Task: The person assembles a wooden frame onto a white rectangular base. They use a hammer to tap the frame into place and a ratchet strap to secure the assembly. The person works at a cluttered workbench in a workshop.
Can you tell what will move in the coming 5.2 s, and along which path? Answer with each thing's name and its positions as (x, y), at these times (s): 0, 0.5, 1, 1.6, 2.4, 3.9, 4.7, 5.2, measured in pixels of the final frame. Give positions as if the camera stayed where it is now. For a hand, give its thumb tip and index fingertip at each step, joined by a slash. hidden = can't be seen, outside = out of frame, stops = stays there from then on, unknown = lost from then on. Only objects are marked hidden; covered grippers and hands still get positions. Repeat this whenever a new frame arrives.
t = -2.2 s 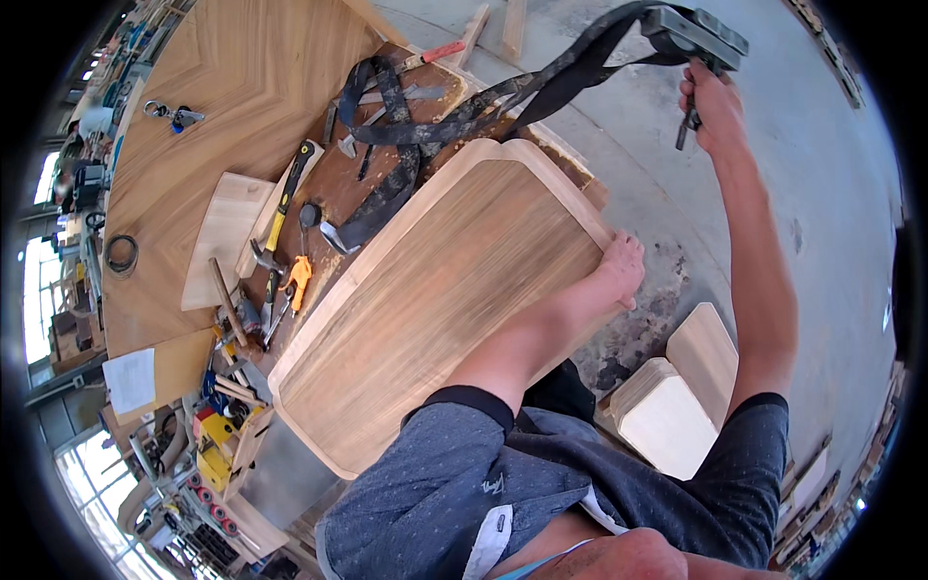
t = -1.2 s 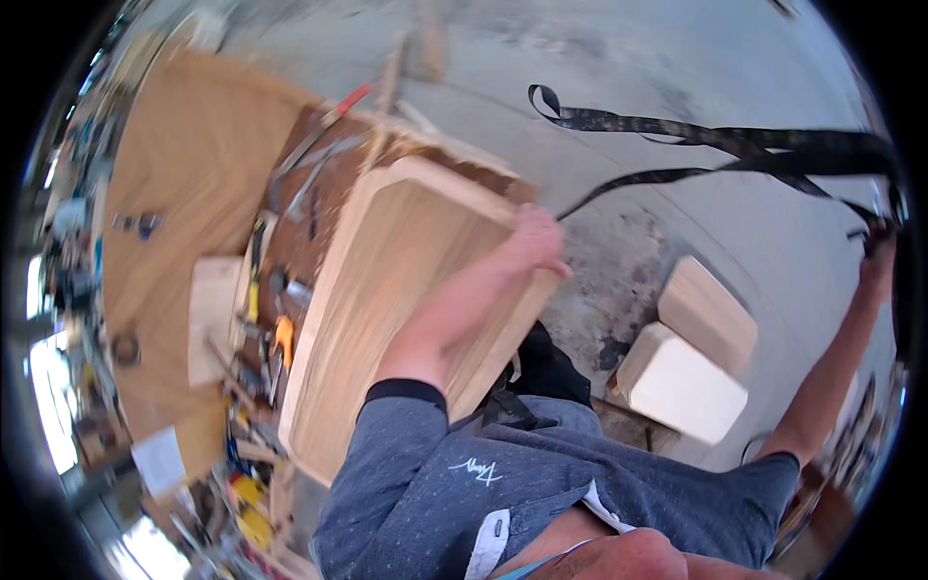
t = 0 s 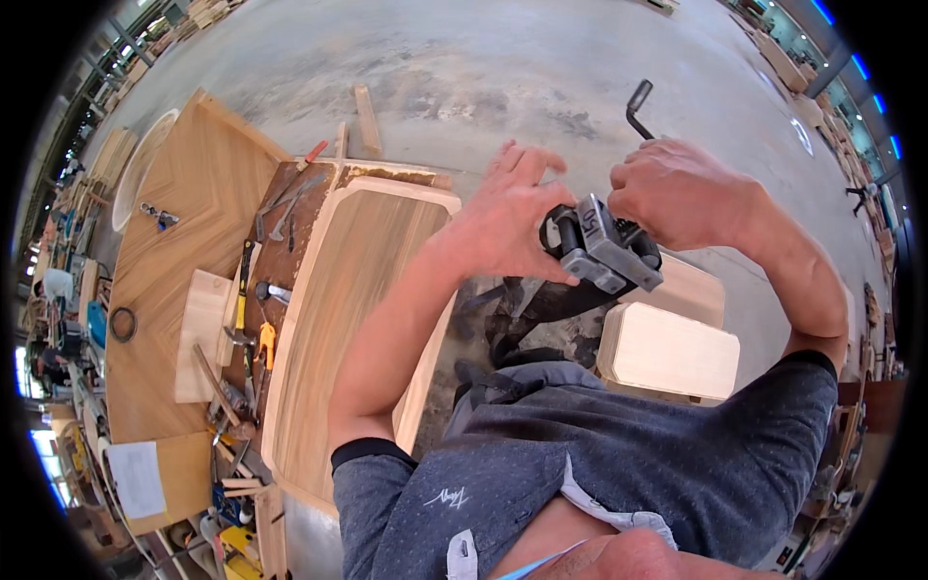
black strap clamp with metal crank: (602, 244) (602, 262) (613, 299) (567, 298) (507, 256) (520, 166) (586, 231) (572, 263)
left hand: (560, 260)/(581, 184) (599, 305)/(561, 220) (602, 341)/(583, 262) (569, 333)/(536, 256) (519, 314)/(461, 233) (224, 253)/(221, 266) (327, 195)/(317, 205) (324, 198)/(311, 211)
right hand: (648, 219)/(648, 215) (639, 218)/(633, 220) (672, 303)/(680, 251) (644, 279)/(658, 229) (551, 290)/(481, 218) (604, 158)/(591, 156) (639, 256)/(635, 261) (606, 283)/(604, 286)

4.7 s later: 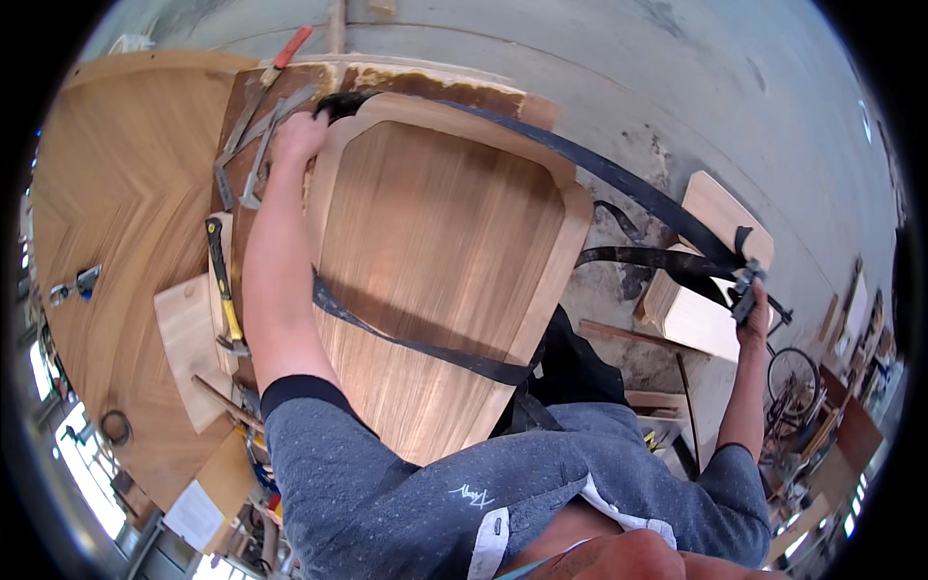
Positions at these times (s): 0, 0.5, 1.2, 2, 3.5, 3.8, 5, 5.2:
black strap clamp with metal crank: (745, 287) (708, 306) (728, 266) (615, 370) (561, 375) (545, 390) (538, 400) (538, 399)
left hand: (328, 108)/(313, 121) (323, 110)/(306, 129) (324, 111)/(304, 125) (302, 269)/(301, 264) (324, 465)/(325, 463) (325, 461)/(326, 461) (311, 454)/(308, 452) (310, 452)/(307, 449)
right hand: (757, 281)/(748, 277) (715, 299)/(707, 290) (731, 261)/(723, 260) (625, 361)/(628, 334) (583, 334)/(573, 332) (586, 327)/(574, 320) (590, 316)/(578, 300) (591, 314)/(579, 297)

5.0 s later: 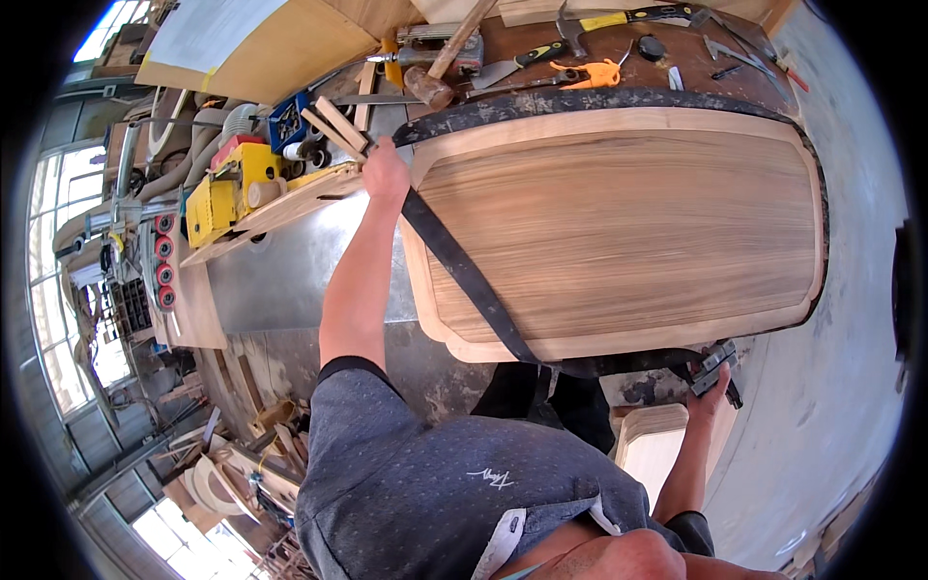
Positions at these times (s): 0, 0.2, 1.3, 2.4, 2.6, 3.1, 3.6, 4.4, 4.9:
left hand: (392, 153)/(390, 148) (393, 151)/(391, 145) (373, 218)/(368, 210) (432, 330)/(432, 318) (425, 331)/(425, 317) (432, 339)/(428, 321) (449, 353)/(448, 333) (436, 337)/(439, 328) (409, 313)/(415, 313)

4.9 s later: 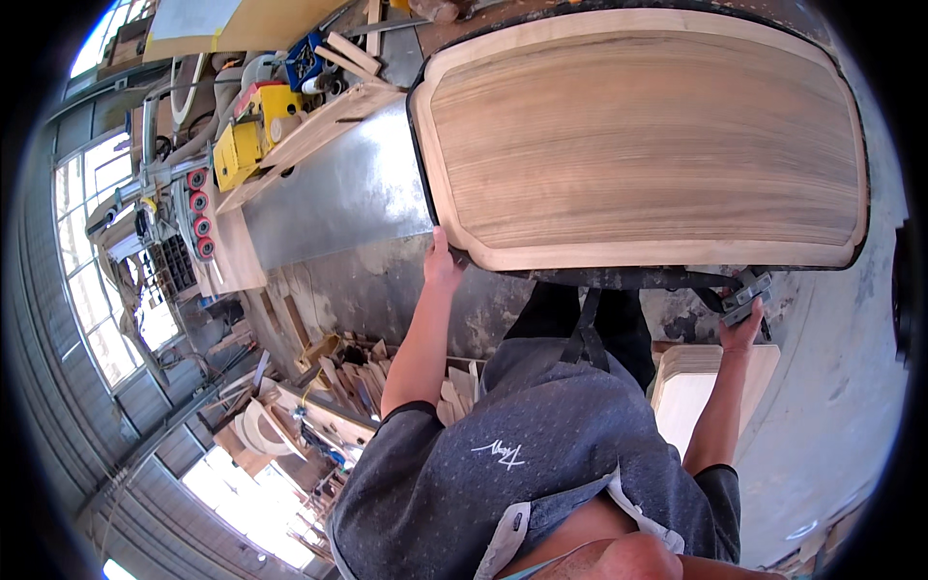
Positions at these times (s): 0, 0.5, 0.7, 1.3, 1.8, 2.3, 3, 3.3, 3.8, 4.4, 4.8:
black strap clamp with metal crank: (742, 296) (735, 296) (730, 289) (724, 265) (706, 296) (716, 300) (719, 294) (723, 301) (726, 263) (727, 259) (717, 255)
left hand: (435, 228)/(443, 229) (451, 130)/(415, 116) (544, 94)/(511, 55) (830, 246)/(854, 226) (748, 254)/(785, 235) (732, 245)/(769, 239) (679, 313)/(683, 289) (691, 312)/(689, 297) (677, 281)/(694, 263) (708, 266)/(698, 278) (698, 266)/(684, 268)
right hand: (758, 299)/(745, 276) (746, 298)/(730, 284) (736, 295)/(723, 283) (723, 277)/(716, 261) (713, 300)/(708, 284) (724, 304)/(715, 289) (727, 304)/(717, 292) (732, 308)/(724, 294) (733, 269)/(726, 257) (729, 266)/(719, 253) (702, 312)/(705, 311)

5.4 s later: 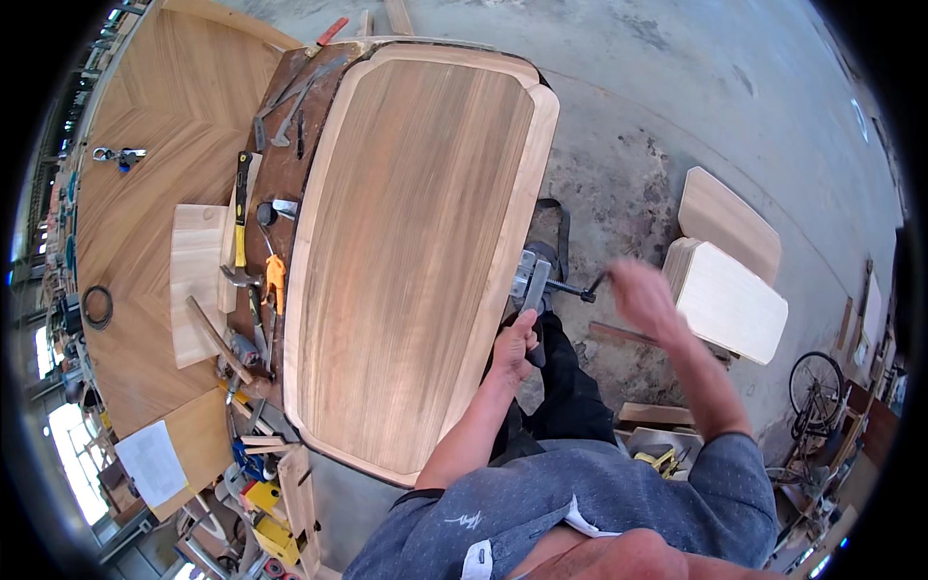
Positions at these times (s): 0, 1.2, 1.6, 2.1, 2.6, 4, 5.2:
black strap clamp with metal crank: (532, 281) (532, 286) (531, 285) (530, 288) (529, 302) (531, 287) (510, 330)
left hand: (532, 311)/(523, 327) (535, 316)/(533, 325) (551, 346)/(533, 344) (571, 283)/(570, 284) (568, 291)/(572, 298) (571, 279)/(575, 287) (547, 321)/(542, 317)
right hand: (612, 289)/(609, 281) (597, 327)/(606, 330) (601, 305)/(605, 301) (607, 258)/(608, 255) (553, 347)/(548, 341) (611, 290)/(606, 290) (572, 318)/(557, 293)

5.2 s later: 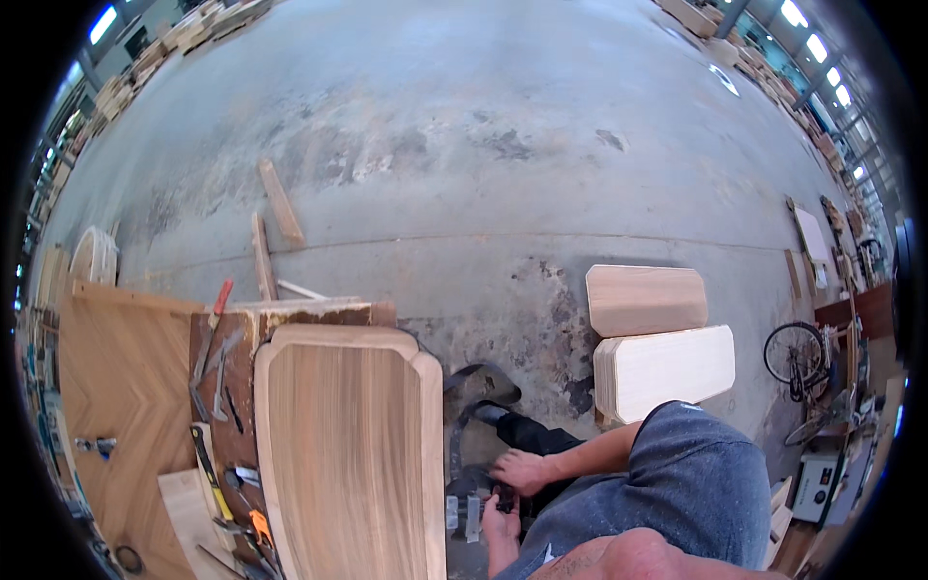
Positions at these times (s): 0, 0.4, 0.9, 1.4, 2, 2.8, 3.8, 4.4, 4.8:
black strap clamp with metal crank: (467, 515) (453, 513) (445, 498) (450, 494) (489, 488) (488, 449) (468, 511) stops
wooden-handled mallet: (220, 563) (220, 563) (220, 563) (220, 563) (220, 563) (220, 563) (253, 566) outside outside
left hand: (495, 496)/(490, 493) (478, 505)/(485, 493) (468, 500)/(482, 488) (481, 490)/(491, 485) (511, 496)/(518, 489) (467, 562)/(464, 559) outside outside outside
right hand: (514, 488)/(494, 473) (494, 516)/(490, 486) (467, 502)/(475, 481) (507, 463)/(514, 451) (526, 502)/(504, 492) (521, 451)/(511, 446) (247, 567)/(245, 573) outside outside

